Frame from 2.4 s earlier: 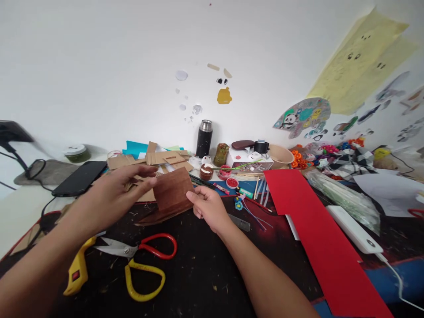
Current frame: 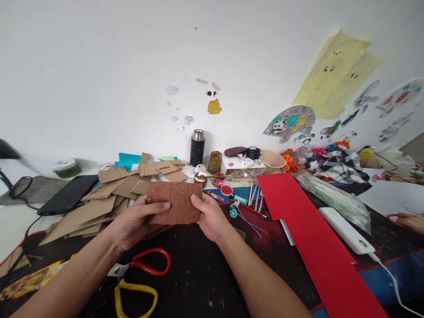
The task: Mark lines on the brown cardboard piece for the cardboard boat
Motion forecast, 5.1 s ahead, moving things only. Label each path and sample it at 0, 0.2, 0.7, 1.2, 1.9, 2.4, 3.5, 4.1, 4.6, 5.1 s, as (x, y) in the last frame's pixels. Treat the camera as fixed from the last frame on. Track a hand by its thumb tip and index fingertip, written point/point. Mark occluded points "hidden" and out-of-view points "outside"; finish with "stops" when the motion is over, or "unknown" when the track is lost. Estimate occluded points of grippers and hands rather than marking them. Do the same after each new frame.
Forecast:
brown cardboard canopy piece: (174, 203) (174, 204) (176, 203) (176, 203) (178, 202) (176, 201) (180, 200) (176, 204) (180, 193) (163, 196)
left hand: (176, 206)/(170, 198) (177, 207)/(174, 195) (179, 204)/(175, 191) (177, 208)/(181, 190) (168, 197)/(173, 196) (164, 194)/(170, 192) (167, 195)/(172, 190) (167, 197)/(170, 195) (173, 203)/(170, 201) (155, 186)/(150, 186)
right hand: (191, 195)/(185, 195) (190, 197)/(185, 198) (196, 193)/(187, 196) (190, 199)/(183, 201) (191, 197)/(185, 199) (194, 194)/(188, 195) (198, 188)/(189, 191) (195, 190)/(189, 193) (200, 186)/(197, 184) (178, 206)/(174, 206)

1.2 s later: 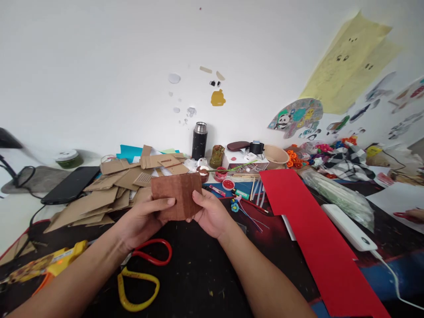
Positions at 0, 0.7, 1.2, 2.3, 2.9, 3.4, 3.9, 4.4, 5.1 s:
brown cardboard canopy piece: (177, 196) (179, 195) (177, 194) (181, 193) (177, 197) (181, 187) (164, 189) (177, 191) (170, 193)
left hand: (179, 201)/(182, 183) (169, 190)/(174, 189) (165, 187)/(171, 185) (168, 188)/(173, 184) (168, 190)/(171, 188) (174, 196)/(171, 194) (156, 179)/(151, 178) (176, 216)/(171, 166) (174, 205)/(166, 171)
right hand: (191, 192)/(184, 194) (193, 190)/(186, 193) (196, 187)/(189, 188) (199, 181)/(190, 185) (197, 184)/(190, 187) (201, 180)/(198, 178) (179, 199)/(175, 199) (186, 190)/(186, 198) (186, 191)/(184, 189)

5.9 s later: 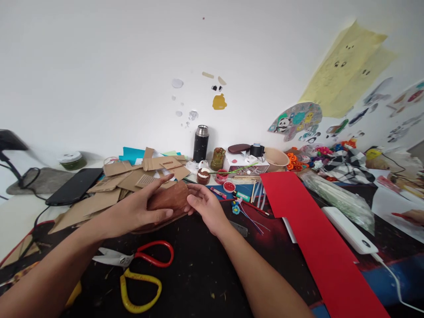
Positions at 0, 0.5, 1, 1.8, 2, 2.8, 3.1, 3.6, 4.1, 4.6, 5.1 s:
brown cardboard canopy piece: (170, 198) (171, 195) (173, 196) (174, 197) (173, 198) (170, 195) (174, 208) (193, 189) (192, 190) (194, 190) (185, 195)
cardboard boat hull: (161, 223) (161, 223) (161, 223) (161, 223) (161, 223) (161, 223) (161, 223) (161, 223) (171, 211) (168, 200) (164, 205)
left hand: (174, 208)/(171, 173) (175, 198)/(168, 173) (175, 197)/(176, 178) (175, 197)/(177, 184) (176, 197)/(176, 186) (168, 199)/(169, 183) (169, 215)/(173, 196) (168, 220)/(168, 189) (155, 223)/(164, 207) (157, 204)/(158, 183) (161, 190)/(159, 177)
right hand: (184, 196)/(185, 186) (188, 192)/(189, 181) (187, 194)/(188, 183) (185, 195)/(187, 184) (184, 195)/(186, 185) (179, 202)/(185, 184) (172, 212)/(179, 183) (194, 189)/(191, 178) (194, 190)/(192, 180) (196, 191)/(190, 177) (187, 199)/(184, 182)

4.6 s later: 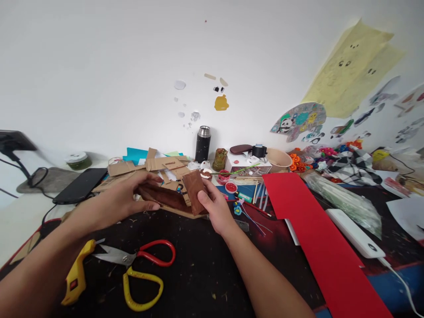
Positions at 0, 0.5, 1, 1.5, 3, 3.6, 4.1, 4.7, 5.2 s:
brown cardboard canopy piece: (195, 191) (187, 196) (186, 198) (184, 200) (184, 197) (188, 194) (186, 196) (179, 198) (174, 200)
cardboard boat hull: (169, 200) (167, 204) (169, 202) (169, 205) (174, 201) (177, 192) (168, 185) (175, 188) (173, 194)
left hand: (159, 204)/(160, 183) (163, 191)/(161, 177) (165, 188)/(165, 175) (165, 188)/(162, 180) (168, 189)/(159, 179) (170, 180)/(171, 178) (187, 195)/(169, 173) (182, 193)/(173, 171) (178, 185)/(172, 175)
right hand: (197, 191)/(191, 178) (188, 199)/(185, 182) (187, 199)/(184, 183) (182, 201)/(180, 187) (177, 206)/(179, 185) (178, 203)/(183, 180) (174, 208)/(182, 181) (184, 196)/(184, 185) (182, 199)/(182, 187)

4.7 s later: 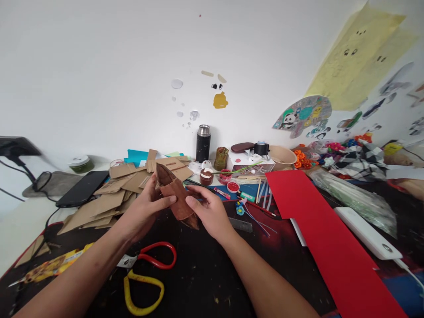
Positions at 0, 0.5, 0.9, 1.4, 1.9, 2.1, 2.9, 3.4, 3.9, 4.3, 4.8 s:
brown cardboard canopy piece: (178, 199) (173, 201) (168, 195) (165, 189) (171, 195) (172, 195) (179, 187) (182, 190) stops
cardboard boat hull: (171, 189) (170, 195) (175, 208) (170, 202) (171, 207) (171, 207) (171, 201) stops
left hand: (180, 194)/(172, 172) (176, 186)/(171, 175) (169, 180)/(175, 178) (159, 174)/(163, 175) (166, 182)/(167, 180) (165, 181)/(168, 181) (167, 189)/(167, 177) (169, 186)/(170, 180) stops
right hand: (183, 197)/(183, 186) (181, 200)/(181, 188) (179, 201)/(180, 190) (179, 202)/(186, 181) (167, 220)/(176, 183) (173, 216)/(178, 185) (184, 208)/(186, 180) (185, 200)/(186, 183) (183, 204)/(184, 185) stops

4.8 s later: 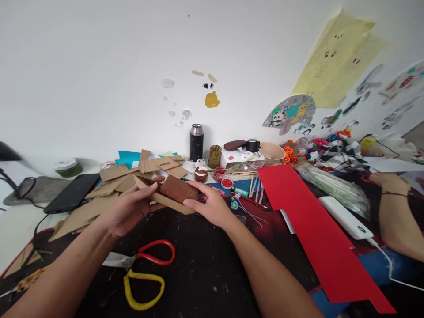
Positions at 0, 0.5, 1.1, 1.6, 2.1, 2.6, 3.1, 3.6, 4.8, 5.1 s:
brown cardboard canopy piece: (178, 190) (177, 189) (168, 177) (177, 184) (180, 187) (180, 187) (168, 176) (171, 179) (177, 185) (178, 186)
cardboard boat hull: (170, 201) (170, 201) (169, 190) (171, 197) (173, 199) (173, 199) (168, 189) (169, 193) (172, 198) (173, 198)
left hand: (162, 184)/(165, 178) (163, 185)/(165, 179) (152, 180)/(153, 173) (162, 183)/(163, 175) (163, 183)/(165, 176) (162, 182)/(165, 176) (151, 178)/(152, 172) (153, 180)/(155, 174) (163, 184)/(165, 177) (164, 185)/(163, 176)
right hand: (180, 201)/(182, 182) (181, 200)/(182, 180) (197, 180)/(193, 176) (189, 189)/(191, 174) (187, 191)/(188, 179) (189, 189)/(189, 176) (207, 176)/(198, 173) (205, 176)/(198, 173) (187, 191)/(190, 178) (187, 192)/(190, 178)

